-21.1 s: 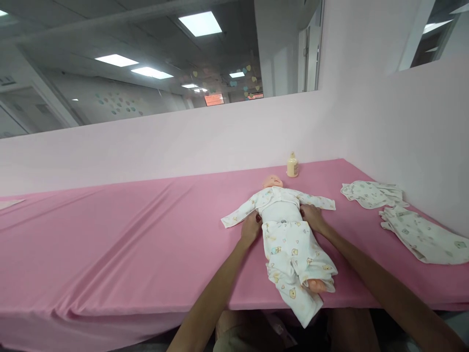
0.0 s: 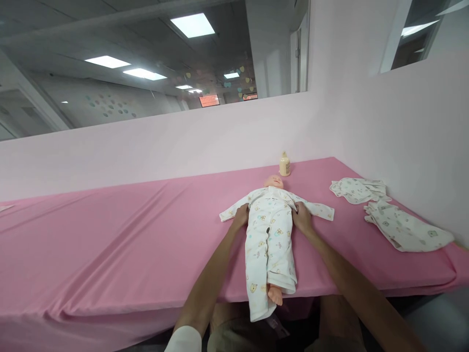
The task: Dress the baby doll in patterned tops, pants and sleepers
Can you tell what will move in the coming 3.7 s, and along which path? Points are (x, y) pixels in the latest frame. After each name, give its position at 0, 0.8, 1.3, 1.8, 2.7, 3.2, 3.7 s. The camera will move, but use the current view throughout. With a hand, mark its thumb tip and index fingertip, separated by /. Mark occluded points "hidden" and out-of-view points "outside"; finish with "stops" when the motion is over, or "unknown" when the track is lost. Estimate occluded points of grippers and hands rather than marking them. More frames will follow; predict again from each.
white patterned baby top: (272, 198) (270, 202) (270, 205) (272, 208) (270, 206) (269, 213) (270, 214)
right hand: (294, 209)/(292, 207) (292, 208)/(290, 210) (293, 220)/(293, 216) (297, 219)/(297, 227) (285, 221)/(281, 224) (291, 237)/(283, 233) (285, 230)/(283, 228)

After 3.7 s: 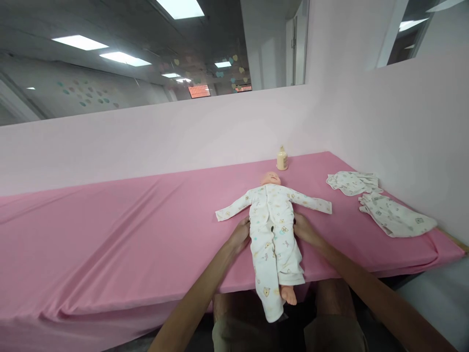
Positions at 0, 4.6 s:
left hand: (261, 220)/(264, 214) (262, 237)/(253, 220)
right hand: (286, 221)/(284, 220) (294, 226)/(290, 232)

